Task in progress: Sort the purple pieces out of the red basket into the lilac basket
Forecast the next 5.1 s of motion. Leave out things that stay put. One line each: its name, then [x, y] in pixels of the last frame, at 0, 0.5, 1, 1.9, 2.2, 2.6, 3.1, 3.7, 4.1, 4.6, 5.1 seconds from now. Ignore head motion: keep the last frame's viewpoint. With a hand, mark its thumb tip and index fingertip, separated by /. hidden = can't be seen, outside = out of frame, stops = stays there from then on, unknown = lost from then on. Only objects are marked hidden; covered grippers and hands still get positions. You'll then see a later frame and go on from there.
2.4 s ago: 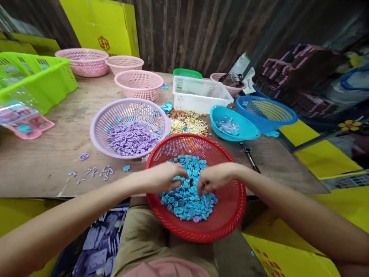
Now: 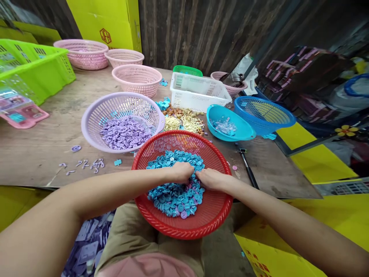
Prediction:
small bunch of purple buttons: hidden hidden hidden hidden hidden hidden hidden [190, 172] [188, 170] [184, 168] [181, 166]
left hand: [188, 183]/[186, 179] [191, 176]/[189, 180] [191, 186]/[189, 181] [141, 133]/[144, 124] [182, 211]/[196, 210] [173, 174]/[174, 175] [185, 178]/[185, 180] [189, 177]/[194, 177] [190, 185]/[189, 185] [191, 188]/[187, 184] [186, 163]/[189, 167]
right hand: [201, 179]/[199, 180] [202, 177]/[200, 177] [201, 175]/[202, 176] [160, 139]/[156, 141] [206, 195]/[197, 198] [205, 170]/[199, 172] [198, 177]/[196, 176] [206, 172]/[202, 168] [201, 186]/[195, 181] [202, 186]/[199, 184] [203, 170]/[205, 170]

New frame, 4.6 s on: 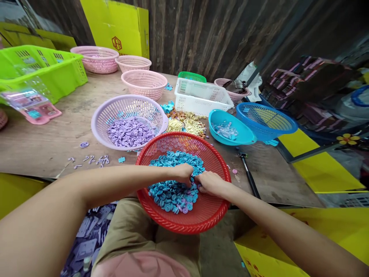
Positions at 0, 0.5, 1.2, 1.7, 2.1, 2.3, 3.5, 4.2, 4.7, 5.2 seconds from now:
left hand: [190, 188]/[187, 184] [187, 163]/[189, 167] [190, 178]/[186, 177] [194, 182]/[196, 185] [196, 178]/[196, 180] [169, 139]/[168, 142] [179, 189]/[178, 190] [178, 183]/[177, 184] [170, 185]/[172, 191] [168, 183]/[173, 188]
right hand: [201, 187]/[198, 185] [202, 170]/[204, 170] [200, 185]/[199, 185] [206, 168]/[207, 166] [205, 163]/[207, 163] [182, 147]/[184, 148] [191, 190]/[190, 186] [196, 187]/[193, 188] [198, 185]/[193, 186] [189, 192]/[184, 188]

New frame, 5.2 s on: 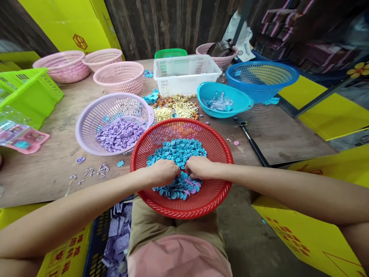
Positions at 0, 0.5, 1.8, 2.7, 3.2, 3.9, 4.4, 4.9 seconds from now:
small bunch of purple buttons: hidden hidden hidden [185, 162] [188, 166] [192, 171] [173, 161] hidden
left hand: [171, 175]/[178, 177] [181, 177]/[188, 176] [190, 180]/[188, 175] [192, 154]/[193, 163] unknown
right hand: [194, 176]/[189, 174] [223, 178]/[225, 180] [196, 171]/[202, 172] [207, 174]/[206, 175] [203, 177]/[203, 173] [206, 174]/[206, 179] [201, 171]/[200, 172] [142, 128]/[139, 127]

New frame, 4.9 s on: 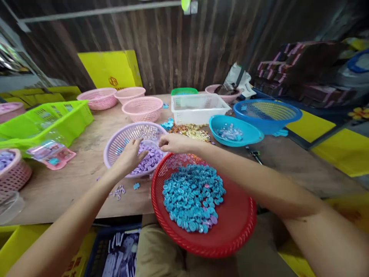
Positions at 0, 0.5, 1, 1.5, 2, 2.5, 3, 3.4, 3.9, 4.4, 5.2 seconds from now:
left hand: [149, 151]/[148, 143] [190, 220]/[197, 223] [198, 211]/[199, 213] [198, 211]/[198, 209] [205, 202]/[200, 198] [201, 207]/[204, 212] [207, 208]/[206, 208] [210, 200]/[202, 205] [200, 211]/[198, 214] [205, 217]/[204, 219] [159, 157]/[153, 155]
right hand: [164, 153]/[160, 152] [222, 195]/[213, 194] [215, 207]/[206, 209] [220, 209]/[215, 214] [216, 202]/[215, 208] [219, 217]/[213, 215] [220, 204]/[218, 207] [215, 218]/[211, 218] [222, 199]/[224, 202] [194, 169]/[194, 172] [220, 208]/[218, 209]

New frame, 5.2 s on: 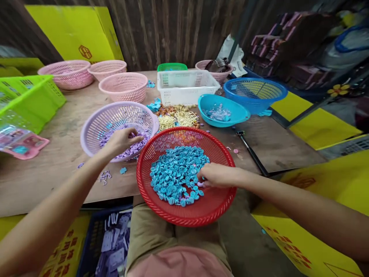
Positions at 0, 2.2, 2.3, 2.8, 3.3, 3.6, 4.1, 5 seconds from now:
handful of purple and blue buttons: hidden hidden hidden [184, 175] [171, 167] [170, 170] [173, 166] hidden
right hand: [205, 184]/[204, 185] [197, 190]/[198, 187] [197, 183]/[202, 184] [186, 164]/[187, 165] unknown

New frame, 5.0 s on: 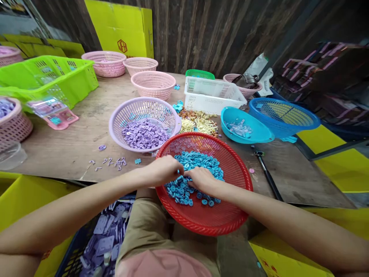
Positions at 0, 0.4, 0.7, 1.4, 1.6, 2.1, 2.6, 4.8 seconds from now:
small pinkish-purple button: hidden [202, 179] [209, 177] [201, 173] [196, 169] hidden hidden hidden
right hand: [190, 182]/[185, 178] [201, 181]/[205, 185] [209, 178]/[216, 183] [201, 174]/[202, 178] [195, 169]/[197, 173] [154, 138]/[148, 136] [138, 165]/[130, 158] [206, 185]/[202, 185]

